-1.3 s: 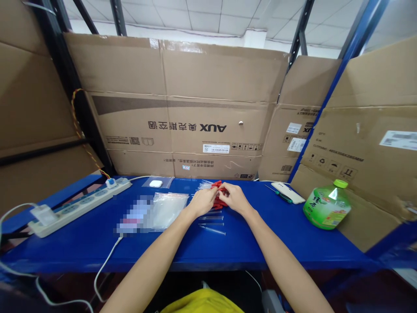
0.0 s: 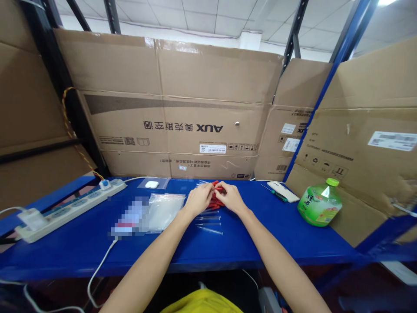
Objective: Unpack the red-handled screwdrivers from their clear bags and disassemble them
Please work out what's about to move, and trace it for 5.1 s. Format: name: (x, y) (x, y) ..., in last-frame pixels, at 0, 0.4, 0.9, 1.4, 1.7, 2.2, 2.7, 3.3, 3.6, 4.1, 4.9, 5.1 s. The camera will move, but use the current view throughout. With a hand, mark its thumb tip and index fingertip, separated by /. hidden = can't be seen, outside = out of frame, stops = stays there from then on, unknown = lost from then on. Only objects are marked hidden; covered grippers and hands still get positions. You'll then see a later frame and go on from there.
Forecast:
red screwdriver handle: (218, 188) (217, 189) (217, 187) (218, 188) (218, 190) (217, 188) (232, 178) (229, 195) (228, 196) hidden hidden hidden
clear screwdriver shaft: (212, 188) (211, 190) (212, 188) (212, 188) (212, 190) (212, 188) (213, 186) (212, 209) (209, 215) (209, 217) hidden hidden
left hand: (212, 192)/(214, 192) (213, 194)/(213, 196) (214, 191)/(217, 192) (214, 192)/(215, 193) (214, 192)/(215, 193) (214, 191)/(217, 191) (217, 189)/(217, 193) (212, 213)/(211, 209) (211, 215)/(212, 211) (207, 210)/(208, 210) (207, 206)/(205, 207) (211, 196)/(208, 200)
right hand: (217, 192)/(215, 191) (217, 194)/(217, 194) (219, 191)/(217, 191) (216, 192)/(215, 190) (218, 193)/(217, 194) (220, 191)/(216, 194) (233, 182)/(230, 180) (233, 195)/(231, 194) (232, 195)/(230, 195) (217, 201)/(218, 203) (213, 205)/(213, 204) (214, 199)/(213, 200)

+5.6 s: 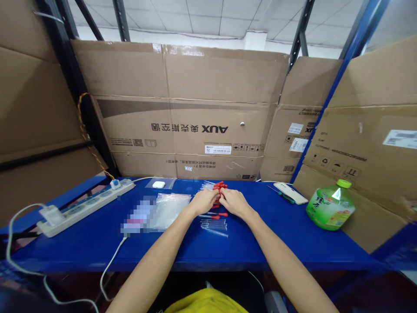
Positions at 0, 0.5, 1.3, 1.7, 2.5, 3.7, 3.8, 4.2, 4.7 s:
red screwdriver handle: (221, 195) (220, 193) (221, 189) (222, 185) hidden hidden hidden hidden hidden
clear screwdriver shaft: (215, 195) (215, 193) (215, 189) (216, 185) (213, 187) (214, 205) (213, 209) hidden hidden
red screwdriver handle: (223, 215) (223, 215) (223, 215) (223, 215) (223, 215) (223, 215) (222, 214) (227, 199) (223, 191)
clear screwdriver shaft: (212, 213) (212, 213) (212, 213) (212, 213) (212, 213) (212, 214) (211, 214) (219, 202) (217, 192)
left hand: (219, 196)/(220, 197) (219, 194)/(221, 195) (218, 192)/(219, 195) (218, 188)/(218, 193) (217, 184)/(213, 193) (214, 210)/(215, 207) (215, 211)/(216, 207) (219, 200)/(217, 205) (219, 194)/(222, 194)
right hand: (221, 196)/(221, 197) (223, 196)/(220, 196) (221, 191)/(221, 196) (221, 186)/(224, 193) unknown

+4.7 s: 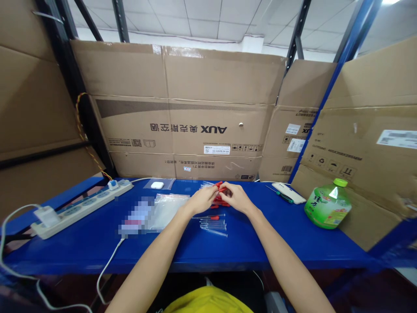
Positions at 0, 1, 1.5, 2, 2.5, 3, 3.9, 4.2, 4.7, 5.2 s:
right hand: (222, 195)/(219, 192) (221, 191)/(217, 190) (221, 192)/(219, 193) (222, 194)/(220, 196) (221, 192)/(218, 192) (221, 194)/(220, 195) (223, 191)/(219, 188) (221, 192)/(220, 192) (221, 195)/(221, 196) (223, 197)/(222, 200)

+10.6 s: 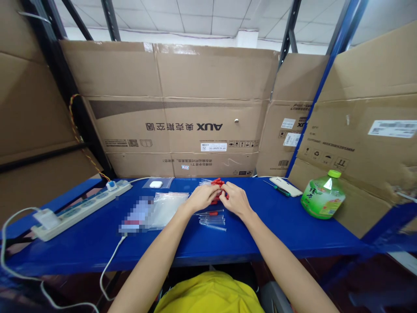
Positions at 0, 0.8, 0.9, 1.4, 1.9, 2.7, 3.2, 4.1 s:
red screwdriver handle: (222, 189) (222, 190) (222, 189) (235, 182) (233, 191) hidden hidden hidden
clear screwdriver shaft: hidden hidden (217, 189) (217, 185) (215, 209) (219, 209) hidden hidden
red-handled screwdriver with clear shaft: (214, 213) (214, 213) (214, 213) (214, 213) (214, 213) (214, 212) (215, 211) (222, 188)
left hand: (219, 192)/(221, 194) (220, 191)/(218, 197) (220, 191)/(219, 196) (221, 187)/(222, 192) (216, 209)/(215, 207) (213, 216)/(214, 213) (214, 214)/(214, 212) (219, 192)/(220, 194)
right hand: (224, 192)/(221, 193) (224, 192)/(221, 192) (224, 192)/(222, 193) (238, 182)/(234, 184) (234, 191)/(234, 190) (233, 190)/(232, 191) (227, 193)/(228, 196) (225, 187)/(224, 187)

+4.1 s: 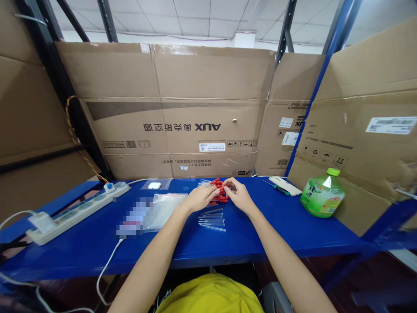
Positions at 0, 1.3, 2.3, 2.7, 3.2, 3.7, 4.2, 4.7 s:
right hand: (224, 187)/(223, 187) (224, 194)/(222, 197) (222, 194)/(222, 196) (223, 194)/(222, 196) (222, 191)/(221, 191) (221, 194)/(220, 194) stops

